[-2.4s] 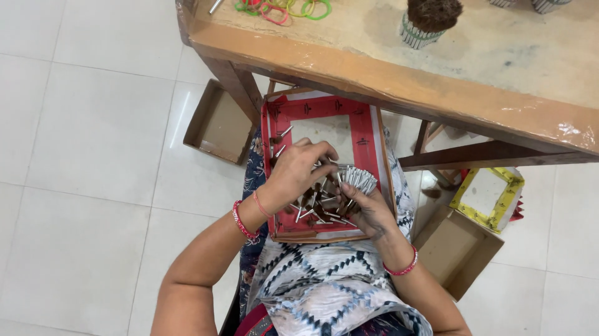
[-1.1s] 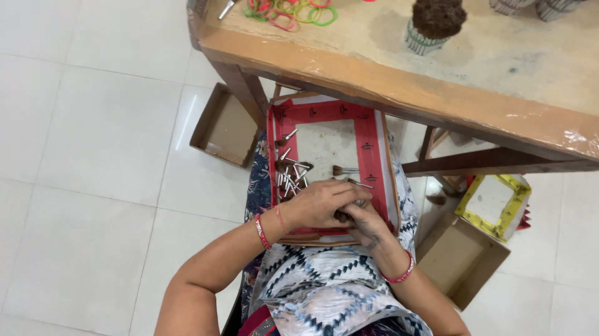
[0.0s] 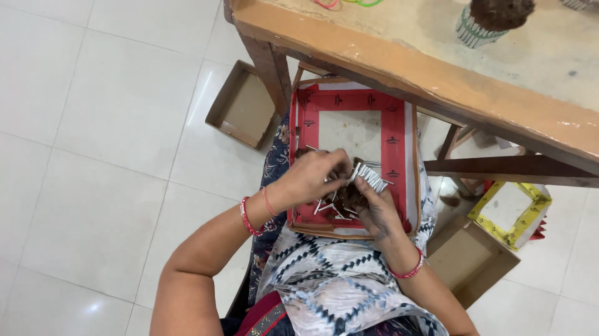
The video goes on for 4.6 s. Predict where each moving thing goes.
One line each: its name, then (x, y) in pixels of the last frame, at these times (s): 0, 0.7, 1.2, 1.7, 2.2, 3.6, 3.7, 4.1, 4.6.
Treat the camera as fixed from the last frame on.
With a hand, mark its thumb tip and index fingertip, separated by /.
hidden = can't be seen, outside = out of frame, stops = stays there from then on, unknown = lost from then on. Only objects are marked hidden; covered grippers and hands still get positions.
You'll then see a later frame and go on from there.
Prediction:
bundle of brush heads with silver ferrules: (363, 184) (364, 190) (360, 194) (369, 191) (355, 196) (364, 193) (364, 193) (370, 191) (362, 192)
left hand: (341, 174)/(337, 163) (309, 153)/(310, 146) (342, 205)/(350, 199) (345, 200)/(345, 187) (341, 186)/(346, 177) (353, 212)/(376, 170) (356, 225)/(379, 178) (343, 191)/(343, 184) (304, 141)/(303, 134)
right hand: (362, 180)/(357, 174) (358, 186)/(355, 182) (357, 185)/(346, 187) (362, 185)/(355, 184) (346, 192)/(344, 183) (362, 185)/(354, 182) (368, 185)/(356, 180) (376, 181)/(367, 178) (354, 189)/(351, 187)

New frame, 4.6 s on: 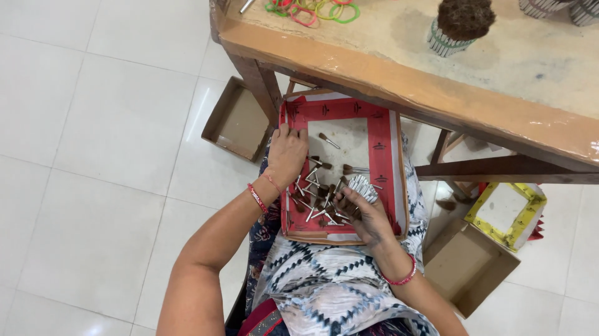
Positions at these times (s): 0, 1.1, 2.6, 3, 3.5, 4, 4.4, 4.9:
bundle of brush heads with silver ferrules: (358, 194) (371, 196) (382, 185) (417, 185) (393, 186) (413, 188) (393, 190) (423, 184)
left hand: (298, 146)/(297, 139) (319, 166)/(324, 151) (358, 188)/(367, 175) (353, 195)/(356, 180) (371, 193)/(380, 171) (365, 201)/(360, 186) (380, 199)/(394, 188) (368, 210)/(379, 194)
right hand: (349, 192)/(347, 189) (362, 195)/(358, 191) (371, 181)/(376, 170) (404, 181)/(406, 176) (380, 182)/(383, 173) (402, 186)/(405, 181) (391, 188)/(384, 180) (407, 187)/(410, 180)

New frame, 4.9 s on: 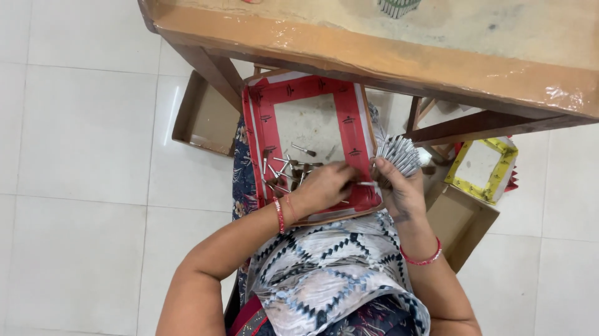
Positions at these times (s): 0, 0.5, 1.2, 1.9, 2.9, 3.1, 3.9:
bundle of brush heads with silver ferrules: (397, 159) (356, 168) (344, 189) (361, 169) (362, 171) (354, 172) (351, 175)
left hand: (348, 192)/(357, 175) (336, 191)/(345, 146) (325, 173)/(330, 157) (313, 180)/(314, 163) (317, 177)/(317, 169) (318, 174)/(320, 163) (281, 156)/(281, 150)
right hand: (381, 164)/(384, 156) (347, 172)/(346, 160) (333, 202)/(330, 190) (352, 169)/(351, 163) (352, 169)/(352, 161) (345, 171)/(344, 164) (340, 176)/(340, 172)

